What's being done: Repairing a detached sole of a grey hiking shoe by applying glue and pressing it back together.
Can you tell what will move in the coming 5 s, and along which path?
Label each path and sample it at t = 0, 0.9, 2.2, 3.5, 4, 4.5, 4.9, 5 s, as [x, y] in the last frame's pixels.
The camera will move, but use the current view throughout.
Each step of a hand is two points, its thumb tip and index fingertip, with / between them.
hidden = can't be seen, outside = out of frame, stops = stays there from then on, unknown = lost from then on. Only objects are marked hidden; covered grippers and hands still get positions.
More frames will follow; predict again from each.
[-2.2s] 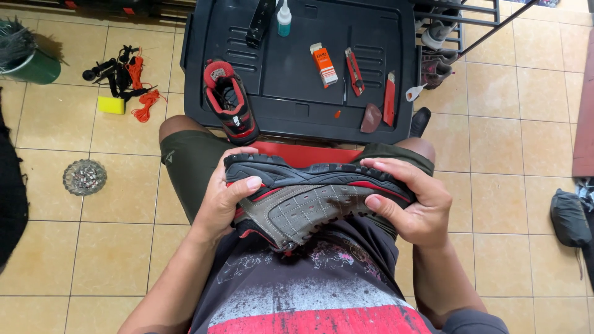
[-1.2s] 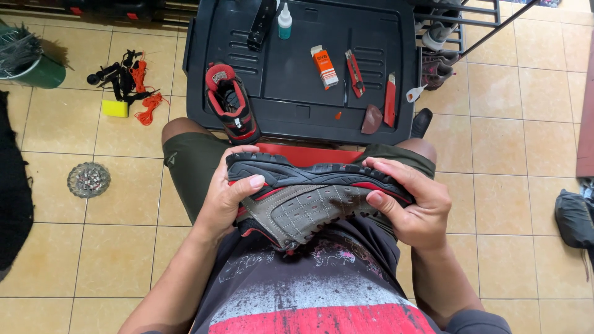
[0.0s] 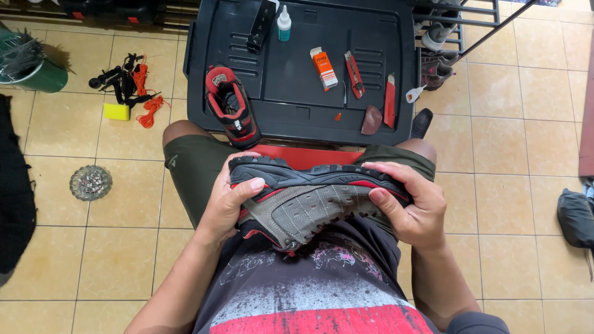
grey hiking shoe with red trim: [314, 199] [315, 192] [313, 170] [321, 168] stops
left hand: [261, 180]/[256, 154] [262, 169]/[260, 164] [234, 152]/[260, 162] [276, 171]/[265, 157] [276, 172]/[264, 159] [282, 179]/[266, 161] [282, 176]/[267, 162] [285, 175]/[269, 162]
right hand: [370, 189]/[377, 166] [382, 202]/[386, 152] [356, 218]/[386, 136] [380, 185]/[399, 131] [370, 196]/[411, 128] [363, 190]/[414, 132] stops

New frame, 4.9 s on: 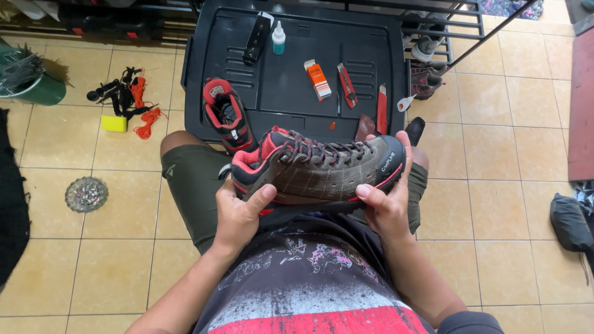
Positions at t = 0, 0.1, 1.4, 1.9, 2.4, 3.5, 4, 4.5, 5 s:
grey hiking shoe with red trim: [317, 171] [317, 170] [346, 141] [352, 130] [348, 124] [346, 118] [343, 114] [335, 118] [334, 120]
left hand: [276, 181]/[262, 168] [279, 180]/[263, 168] [314, 160]/[295, 145] [334, 168]/[306, 117] [337, 163]/[302, 117] [324, 153]/[297, 126] [323, 149]/[297, 122] [315, 140]/[299, 124] [316, 134]/[303, 128]
right hand: [356, 191]/[404, 134] [356, 193]/[405, 135] [336, 193]/[346, 154] [357, 166]/[356, 134] [344, 185]/[357, 137] [333, 198]/[352, 155] [333, 206]/[349, 157] [340, 221]/[375, 132] [345, 210]/[381, 145]

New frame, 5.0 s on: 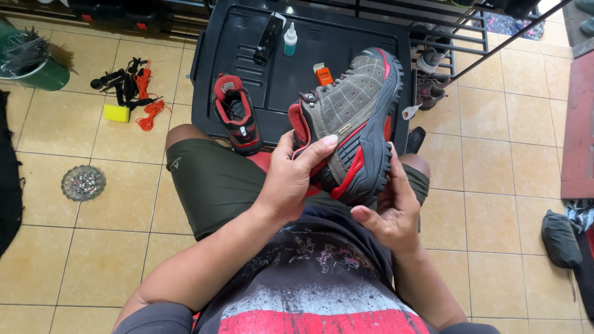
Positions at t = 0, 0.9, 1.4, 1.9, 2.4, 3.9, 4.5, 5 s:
grey hiking shoe with red trim: [351, 122] [366, 133] [345, 146] [358, 153] [346, 166] [347, 150] [340, 156] [328, 154]
left hand: [334, 135]/[319, 128] [333, 174]/[323, 139] [324, 156]/[308, 138] [330, 184]/[308, 120] [378, 172]/[374, 79] [387, 159]/[355, 68] [365, 177]/[342, 109] [362, 163]/[328, 117]
right hand: [356, 211]/[394, 150] [374, 187]/[395, 145] [383, 180]/[403, 128] [383, 177]/[409, 127] [383, 209]/[401, 118] [391, 122]/[375, 87] [358, 135]/[348, 114] [344, 186]/[367, 118]

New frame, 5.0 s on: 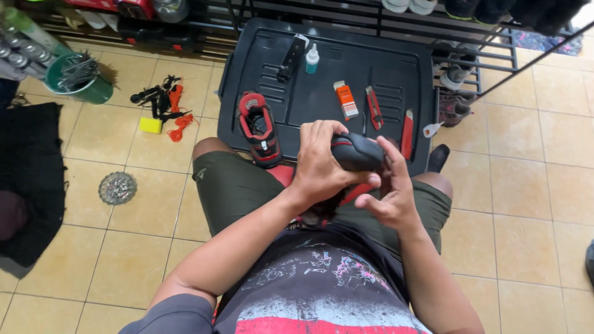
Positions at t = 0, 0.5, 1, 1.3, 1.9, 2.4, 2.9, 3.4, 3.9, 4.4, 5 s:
grey hiking shoe with red trim: [343, 172] [377, 184] [374, 191] [378, 193] [380, 199] [366, 186] [323, 132] [325, 135] [340, 137] [347, 143] [341, 143]
left hand: [377, 182]/[344, 136] [401, 144]/[387, 69] [393, 139]/[385, 97] [397, 139]/[391, 97] [400, 153]/[397, 113] [365, 148]/[376, 99] [264, 96]/[251, 92] [285, 115]/[253, 104] [235, 101]/[266, 105] [287, 121]/[288, 116] [270, 108]/[283, 121]
right hand: [358, 204]/[383, 137] [398, 143]/[395, 106] [396, 151]/[387, 118] [398, 158]/[390, 121] [402, 172]/[399, 128] [404, 151]/[378, 137] [398, 190]/[363, 152] [367, 154]/[370, 145] [389, 153]/[388, 147] [396, 158]/[393, 155] [388, 155]/[387, 157]

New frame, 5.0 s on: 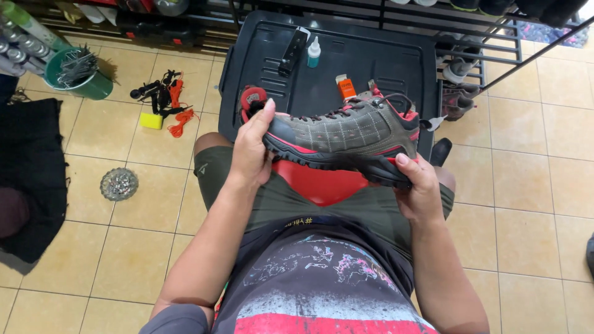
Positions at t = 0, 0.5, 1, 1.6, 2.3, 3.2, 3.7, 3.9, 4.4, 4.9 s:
grey hiking shoe with red trim: [345, 137] [333, 130] [310, 137] [307, 148] [319, 151] [346, 123] [343, 127] [346, 129] [362, 154] [383, 165]
left hand: [273, 102]/[286, 115] [292, 124]/[307, 115] [290, 122]/[290, 113] [297, 136]/[298, 123] [317, 138]/[316, 129] [289, 124]/[299, 103] [298, 112]/[271, 86] [301, 119]/[267, 86] [329, 163]/[290, 97] [319, 155]/[300, 101]
right hand: [393, 149]/[392, 151] [373, 154]/[375, 144] [336, 184]/[352, 157] [349, 168]/[355, 174] [364, 162]/[363, 155] [373, 168]/[372, 149] [386, 162]/[377, 150] [382, 165]/[375, 146] [398, 202]/[395, 164] [409, 206]/[427, 162]

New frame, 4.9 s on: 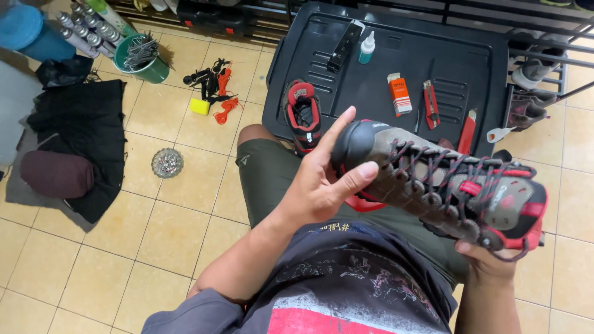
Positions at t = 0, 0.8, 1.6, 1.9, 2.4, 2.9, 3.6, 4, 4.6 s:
grey hiking shoe with red trim: [436, 184] [427, 197] [424, 206] [425, 207] [418, 218] [420, 212] [418, 197] [403, 194] [400, 187]
left hand: [371, 170]/[354, 109] [372, 170]/[373, 140] [375, 182]/[372, 151] [373, 183]/[373, 151] [370, 188]/[364, 159] [350, 166]/[367, 147] [335, 169]/[368, 156] [360, 179]/[347, 125] [305, 125]/[342, 111]
right hand: [459, 229]/[486, 183] [483, 239]/[501, 225] [472, 233]/[497, 240] [471, 234]/[497, 242] [462, 242]/[490, 250] [459, 238]/[490, 242] [448, 246]/[480, 203] [422, 256]/[426, 228] [424, 251]/[419, 222]

